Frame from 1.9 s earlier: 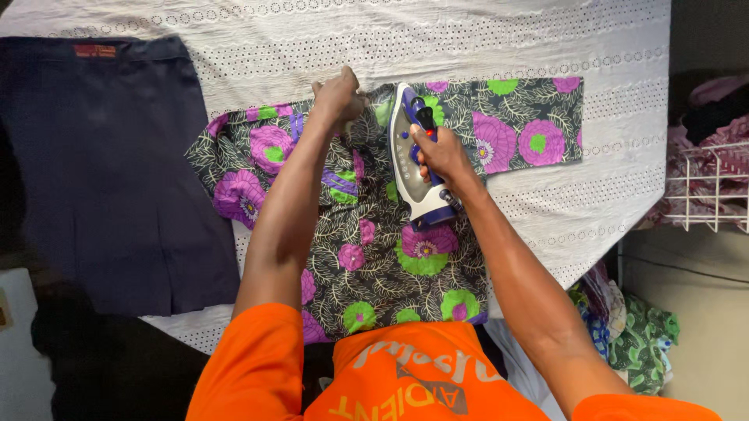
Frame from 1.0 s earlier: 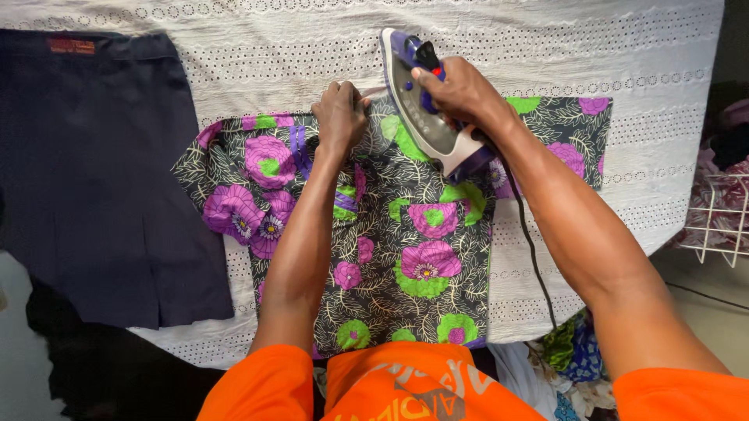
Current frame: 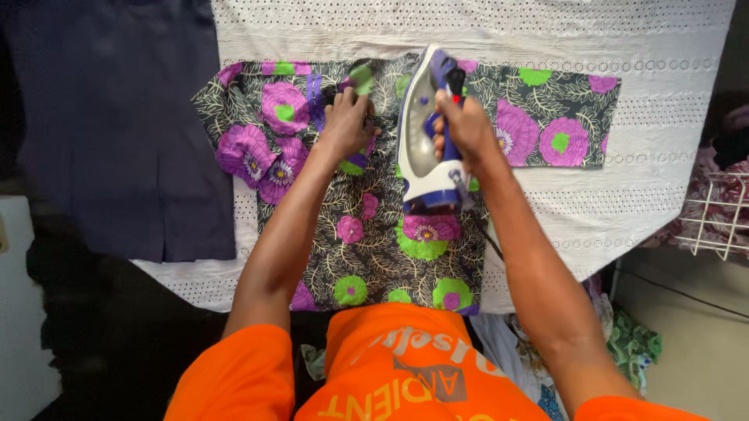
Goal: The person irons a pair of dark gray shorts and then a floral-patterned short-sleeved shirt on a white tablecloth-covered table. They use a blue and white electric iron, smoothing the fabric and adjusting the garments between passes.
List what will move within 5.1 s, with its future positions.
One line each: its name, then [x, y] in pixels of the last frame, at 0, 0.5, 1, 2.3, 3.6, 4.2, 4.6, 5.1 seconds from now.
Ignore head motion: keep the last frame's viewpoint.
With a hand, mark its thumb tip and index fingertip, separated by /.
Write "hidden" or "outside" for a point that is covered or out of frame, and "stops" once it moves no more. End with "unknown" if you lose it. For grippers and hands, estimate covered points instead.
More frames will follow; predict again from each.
blue and white electric iron: [432, 134] [410, 167] [402, 151] [408, 134] [473, 114] [481, 149] [507, 155] [526, 148]
left hand: [377, 132]/[368, 111] [372, 123]/[362, 121] [363, 116]/[357, 117] [362, 122]/[355, 120] [366, 121]/[356, 121] [407, 206]/[396, 188] [413, 213]/[391, 189] [410, 219]/[388, 196]
right hand: [441, 95]/[442, 111] [406, 145]/[416, 158] [397, 117]/[409, 134] [414, 99]/[415, 123] [463, 84]/[482, 111] [472, 161]/[464, 144] [494, 171]/[501, 153] [517, 144]/[517, 139]

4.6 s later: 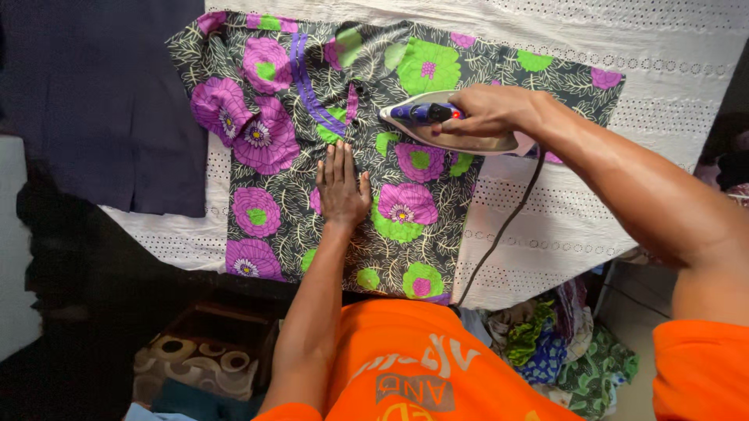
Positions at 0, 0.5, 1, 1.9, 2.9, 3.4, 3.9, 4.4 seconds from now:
blue and white electric iron: [454, 122] [472, 115] [469, 108] [407, 159] [419, 125] [427, 121] [430, 116] [435, 121]
left hand: [365, 175]/[345, 146] [361, 182]/[341, 153] [359, 178]/[339, 150] [342, 161]/[332, 138] [356, 92]/[363, 59] [346, 78]/[349, 63] [349, 75]/[351, 53] [330, 71]/[330, 48]
right hand: [436, 133]/[452, 121] [460, 108]/[467, 107] [454, 95]/[475, 106] [406, 123]/[408, 128] [400, 134]/[428, 136] [409, 132]/[439, 137] [411, 127]/[439, 130] [413, 119]/[448, 128]

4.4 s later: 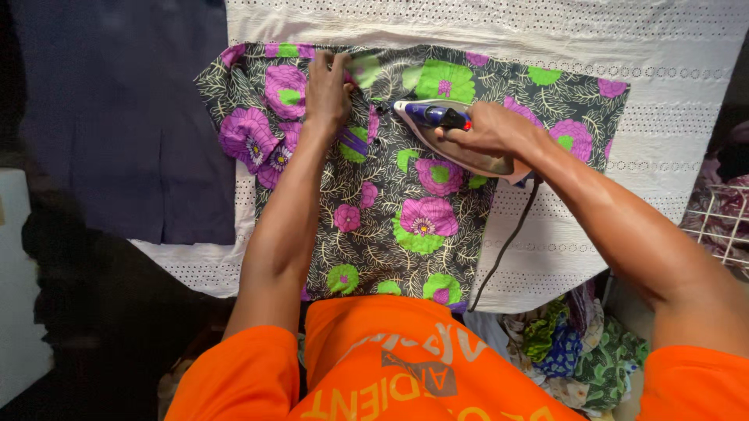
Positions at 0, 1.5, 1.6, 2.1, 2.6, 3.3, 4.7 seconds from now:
blue and white electric iron: [460, 138] [413, 136] [412, 139] [414, 79] [443, 55] [389, 56] [451, 73]
left hand: [346, 87]/[347, 64] [368, 172]/[369, 152] [367, 172]/[369, 152] [362, 189]/[370, 172] [370, 199]/[378, 181] [394, 195]/[402, 173] [341, 20]/[337, 8]
right hand: [439, 137]/[472, 144] [412, 101]/[421, 123] [412, 105]/[421, 125] [466, 21]/[453, 46] [433, 58]/[452, 53] [380, 96]/[395, 66] [442, 66]/[452, 56]

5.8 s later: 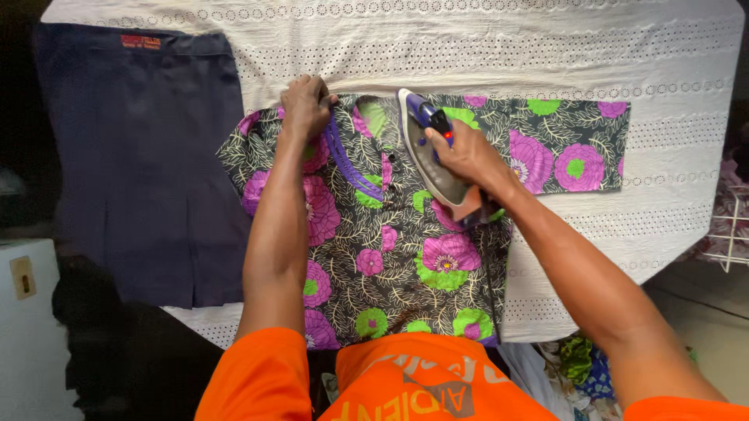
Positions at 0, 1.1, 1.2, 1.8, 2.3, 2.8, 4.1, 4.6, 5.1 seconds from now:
blue and white electric iron: [441, 158] [413, 266] [407, 259] [401, 259] [424, 279] [437, 292] [458, 270] [462, 275] [479, 295]
left hand: [336, 99]/[325, 101] [391, 156]/[388, 138] [393, 156]/[390, 137] [396, 151]/[397, 129] [370, 221]/[372, 205] [360, 218]/[356, 192] [407, 221]/[403, 192] stops
right hand: [429, 133]/[439, 136] [407, 250]/[416, 258] [402, 245]/[408, 248] [397, 233]/[405, 241] [421, 260]/[428, 273] [436, 266]/[439, 282] [462, 249]/[465, 264] [468, 254]/[470, 268] [489, 277]/[487, 298]

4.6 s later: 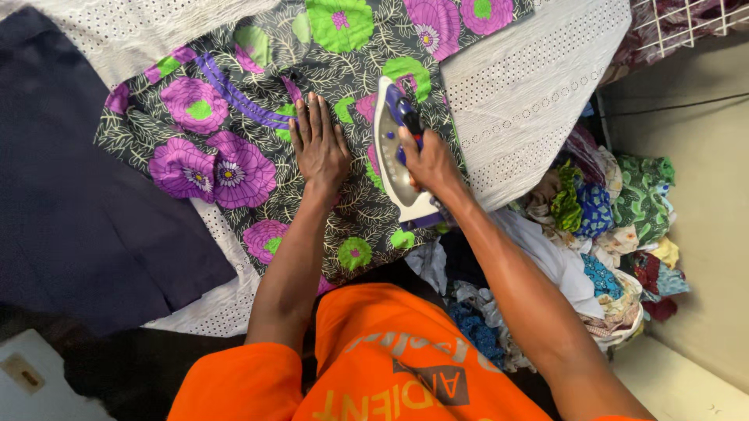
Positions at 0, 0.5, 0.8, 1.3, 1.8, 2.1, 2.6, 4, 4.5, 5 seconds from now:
blue and white electric iron: [405, 156] [429, 168] [443, 139] [454, 142] [499, 180] [416, 171] [334, 198] [350, 187] [327, 163] [300, 120]
left hand: [337, 127]/[318, 97] [334, 132]/[316, 102] [331, 133]/[312, 103] [328, 139]/[312, 112] [448, 242]/[454, 227] [354, 227]/[352, 211] [295, 209]/[271, 191] [282, 202]/[255, 183] [273, 188]/[252, 177] [278, 155]/[260, 124]
right hand: [400, 131]/[411, 145] [431, 145]/[439, 168] [445, 110]/[454, 135] [449, 110]/[461, 133] [487, 157]/[492, 167] [399, 156]/[403, 154] [313, 181]/[322, 174] [327, 162]/[340, 173] [302, 136]/[318, 146] [265, 86]/[288, 106]

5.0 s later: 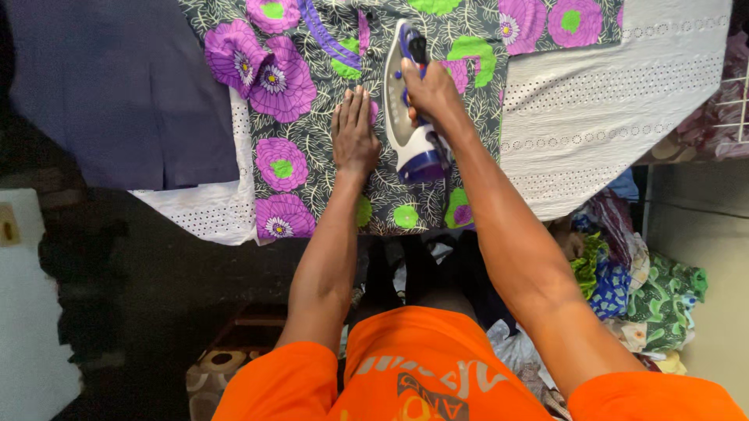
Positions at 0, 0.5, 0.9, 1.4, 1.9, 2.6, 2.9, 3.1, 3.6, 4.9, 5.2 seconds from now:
blue and white electric iron: [413, 105] [420, 146] [433, 140] [469, 121] [499, 189] [500, 236] [521, 182] [538, 199] [538, 220] [461, 236] [435, 239]
left hand: [364, 127]/[363, 93] [364, 133]/[364, 95] [363, 126]/[361, 96] [358, 126]/[355, 96] [358, 134]/[357, 102] [412, 174]/[399, 152] [443, 206]/[442, 185] [459, 245]/[470, 227] [450, 239]/[457, 225] [349, 236]/[343, 242] [350, 231]/[344, 235]
right hand: [401, 62]/[408, 88] [417, 114]/[422, 133] [430, 105]/[436, 124] [474, 77]/[473, 104] [503, 167]/[505, 185] [499, 215]/[502, 228] [529, 144]/[526, 164] [544, 166]/[541, 186] [546, 189]/[542, 205] [457, 252]/[457, 236] [429, 254]/[436, 237]

